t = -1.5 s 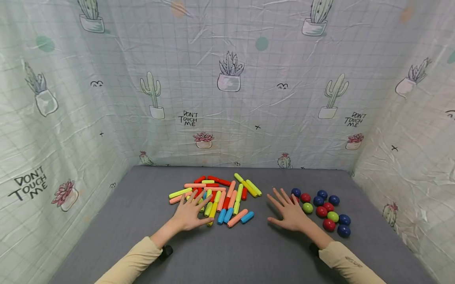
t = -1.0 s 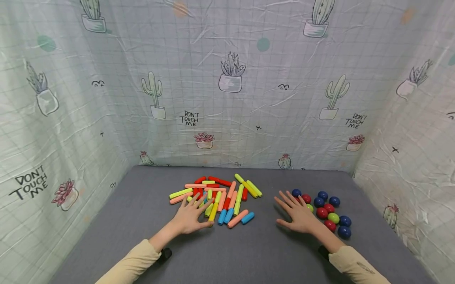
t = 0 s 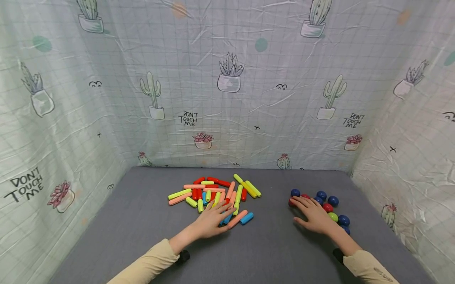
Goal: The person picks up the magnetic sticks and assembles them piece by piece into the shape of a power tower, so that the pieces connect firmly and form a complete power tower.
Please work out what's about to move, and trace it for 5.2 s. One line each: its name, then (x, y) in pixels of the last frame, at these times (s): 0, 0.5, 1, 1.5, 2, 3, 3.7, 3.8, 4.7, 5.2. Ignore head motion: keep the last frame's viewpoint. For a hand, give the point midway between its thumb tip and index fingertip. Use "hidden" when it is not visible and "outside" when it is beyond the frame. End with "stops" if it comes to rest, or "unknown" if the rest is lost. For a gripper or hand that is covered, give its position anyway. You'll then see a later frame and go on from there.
short blue magnetic stick: (247, 218) (247, 218) (250, 218) (251, 224) (251, 231) (249, 238) (251, 237) (251, 237) (248, 247) (246, 249)
red magnetic ball: (292, 203) (292, 203) (293, 202) (292, 202) (292, 202) (278, 218) (259, 236) (259, 237) (253, 233) hidden
left hand: (232, 219) (245, 219) (250, 220) (250, 220) (248, 233) (244, 241) (247, 239) stops
right hand: (291, 210) (295, 204) (292, 202) (291, 201) (289, 202) (275, 221) (255, 239) (254, 240) (252, 232) (252, 201)

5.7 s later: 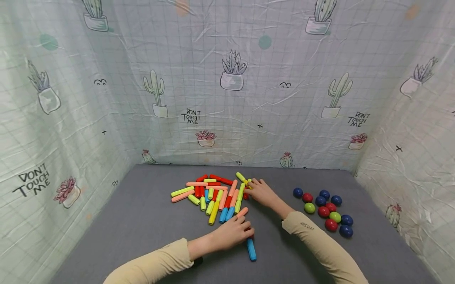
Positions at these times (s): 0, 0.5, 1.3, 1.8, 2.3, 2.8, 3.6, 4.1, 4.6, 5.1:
short red magnetic stick: (246, 195) (249, 201) (256, 212) (255, 231) (257, 228) (256, 227) (256, 227) (256, 227) (256, 227) (251, 232)
dark blue magnetic ball: (298, 192) (298, 192) (298, 192) (298, 192) (298, 192) (297, 193) (296, 194) (273, 208) (263, 216) (256, 220)
left hand: (249, 237) (249, 238) (247, 239) (246, 239) (247, 239) (248, 242) (248, 241) (247, 243) (247, 244) (247, 250)
right hand: (245, 194) (247, 198) (256, 215) (256, 233) (256, 230) (283, 196) (292, 193) (270, 211) (259, 220) (252, 223)

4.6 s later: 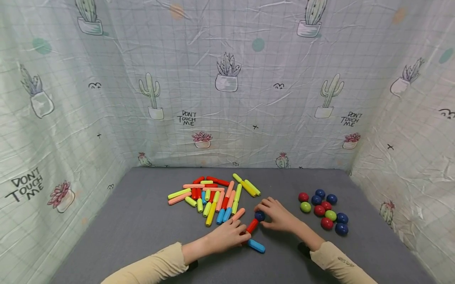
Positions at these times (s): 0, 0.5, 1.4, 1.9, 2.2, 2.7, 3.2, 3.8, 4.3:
red magnetic ball: (244, 242) (244, 248) (244, 248) (244, 249) (244, 248) (243, 248) (245, 248) (246, 248) (251, 252)
dark blue magnetic ball: (259, 215) (253, 220) hidden hidden hidden (247, 218) stops
short blue magnetic stick: (227, 215) (227, 215) (227, 215) (227, 217) (229, 215) (242, 206) (260, 217) (258, 224) (259, 223)
right hand: (256, 220) (250, 223) (227, 213) (225, 216) (226, 215) (244, 207) (261, 218) (259, 225) (270, 210)

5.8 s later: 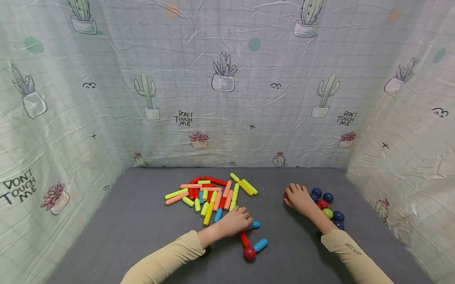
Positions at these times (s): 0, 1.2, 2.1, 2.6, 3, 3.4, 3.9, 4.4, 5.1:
short blue magnetic stick: (260, 245) (262, 244) (261, 236) (258, 238) (256, 237) stops
red magnetic ball: (250, 254) hidden hidden hidden (244, 240) (241, 238) stops
short red magnetic stick: (245, 240) hidden hidden hidden (246, 224) stops
dark blue magnetic ball: hidden (238, 224) (243, 217) (246, 216) (249, 214) stops
red magnetic ball: (287, 196) (264, 218) (267, 229) (268, 233) stops
short blue magnetic stick: (218, 215) (218, 215) (218, 215) (218, 215) (218, 215) (218, 215) (219, 213) (220, 210) (231, 206)
left hand: (250, 226) (260, 250) (255, 242) (253, 242) (246, 242) (241, 241) (225, 217) (226, 213) (218, 216)
right hand: (285, 197) (259, 222) (263, 232) (264, 237) stops

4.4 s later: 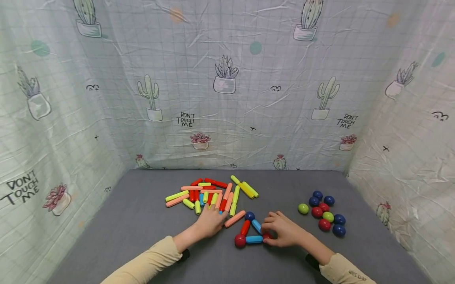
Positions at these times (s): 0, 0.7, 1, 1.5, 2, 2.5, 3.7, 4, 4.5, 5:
short blue magnetic stick: (221, 212) (232, 208) (237, 206) (245, 202) (249, 208) stops
short red magnetic stick: (223, 204) (223, 204) (223, 204) (223, 204) (223, 204) hidden hidden hidden (238, 218) (240, 230)
left hand: (227, 214) (219, 218) (222, 212) (246, 204) (249, 210) (231, 200) (226, 206) (225, 208) (238, 215) (241, 236)

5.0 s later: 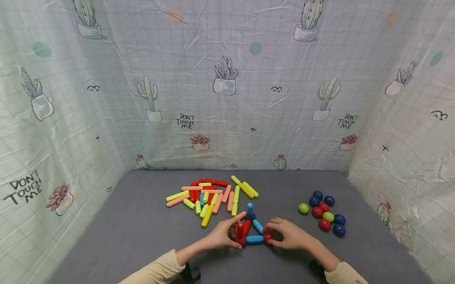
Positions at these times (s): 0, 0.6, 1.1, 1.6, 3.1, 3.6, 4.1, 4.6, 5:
red magnetic ball: (242, 241) (243, 231) (242, 225) stops
short red magnetic stick: (247, 228) (254, 223) stops
dark blue magnetic ball: (251, 217) (263, 216) stops
short blue magnetic stick: (250, 209) (263, 207) (266, 207) stops
short red magnetic stick: (240, 230) (244, 219) (244, 214) stops
short yellow-green magnetic stick: (235, 210) (235, 210) (234, 209) (234, 208) hidden (239, 209) (268, 234) stops
left hand: (241, 237) (241, 230) (237, 217) (237, 207) (227, 203) (240, 209) (269, 236) (255, 221) (242, 210)
right hand: (264, 239) (267, 242) (263, 242) (265, 242) (265, 242) (272, 217) (268, 209) (279, 207) (295, 204)

